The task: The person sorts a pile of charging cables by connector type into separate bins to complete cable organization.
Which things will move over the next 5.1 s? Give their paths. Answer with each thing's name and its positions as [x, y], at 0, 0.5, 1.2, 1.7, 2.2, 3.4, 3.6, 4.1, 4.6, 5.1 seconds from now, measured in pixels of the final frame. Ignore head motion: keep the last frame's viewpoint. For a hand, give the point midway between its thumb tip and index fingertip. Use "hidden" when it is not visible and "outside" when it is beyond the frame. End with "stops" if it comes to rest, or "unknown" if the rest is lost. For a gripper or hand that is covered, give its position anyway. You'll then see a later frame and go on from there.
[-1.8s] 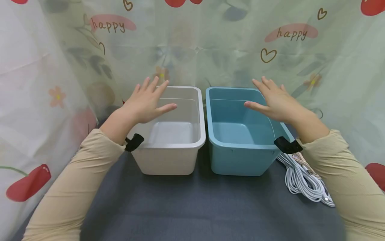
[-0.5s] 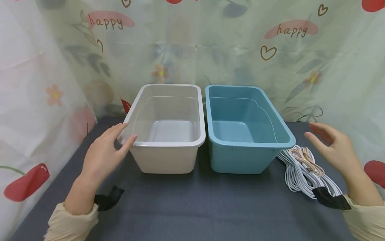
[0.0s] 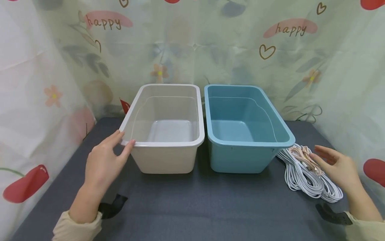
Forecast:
pink looped charging cable: [300, 155] [300, 155] [301, 156] [306, 151] [309, 138] [282, 104] [279, 103] [263, 97] [236, 89] [211, 82]
right hand: [307, 150] [303, 161] [305, 161] [309, 155] [316, 143] [291, 113] [289, 112] [272, 105] [246, 94] [220, 86]

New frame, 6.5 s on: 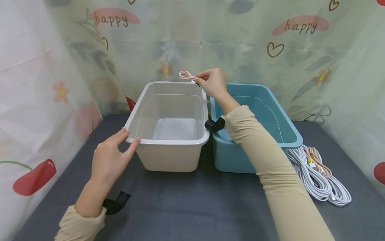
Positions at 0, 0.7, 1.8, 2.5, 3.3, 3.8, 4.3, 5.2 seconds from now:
pink looped charging cable: [190, 78] [185, 83] [186, 90] [191, 126] stops
right hand: [194, 80] [189, 85] [189, 91] [187, 89] [194, 86] [222, 90] [253, 99] [288, 120]

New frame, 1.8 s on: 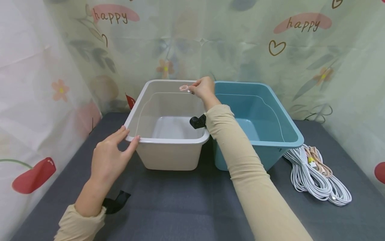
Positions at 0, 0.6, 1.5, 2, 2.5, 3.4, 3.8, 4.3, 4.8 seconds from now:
pink looped charging cable: [187, 88] [191, 125] stops
right hand: [190, 90] [188, 88] [195, 85] [223, 89] [255, 98] [290, 119] [305, 133] [308, 146] [311, 151]

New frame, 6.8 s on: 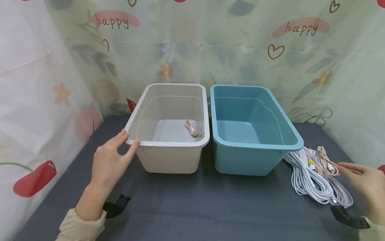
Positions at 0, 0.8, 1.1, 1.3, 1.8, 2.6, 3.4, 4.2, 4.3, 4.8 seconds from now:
pink knotted charging cable: [327, 161] [334, 131] [325, 115] [312, 107] [275, 94] [228, 82] [196, 82] [184, 86] [184, 89] [184, 94]
right hand: [333, 163] [343, 136] [334, 120] [320, 112] [283, 98] [238, 83] [205, 81] [191, 86] [190, 88] [189, 92]

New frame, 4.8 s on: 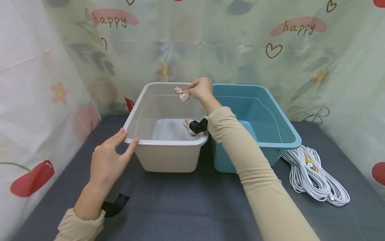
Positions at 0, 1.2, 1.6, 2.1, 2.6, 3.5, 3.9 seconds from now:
pink knotted charging cable: [182, 93] [172, 134] stops
right hand: [188, 91] [199, 86] [217, 90] [252, 104] [290, 117] [307, 152] [313, 158]

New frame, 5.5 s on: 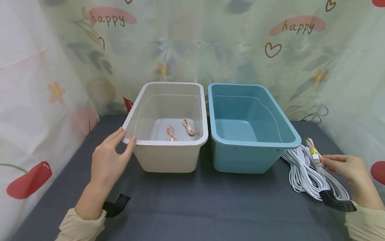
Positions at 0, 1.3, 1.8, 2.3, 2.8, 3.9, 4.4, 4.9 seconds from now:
pink charging cable with yellow tie: [314, 152] [310, 124] [304, 110] [277, 98] [245, 95] [195, 87] [180, 88] [175, 89]
right hand: [312, 155] [311, 131] [306, 118] [281, 107] [252, 100] [202, 91] [188, 92] [182, 93]

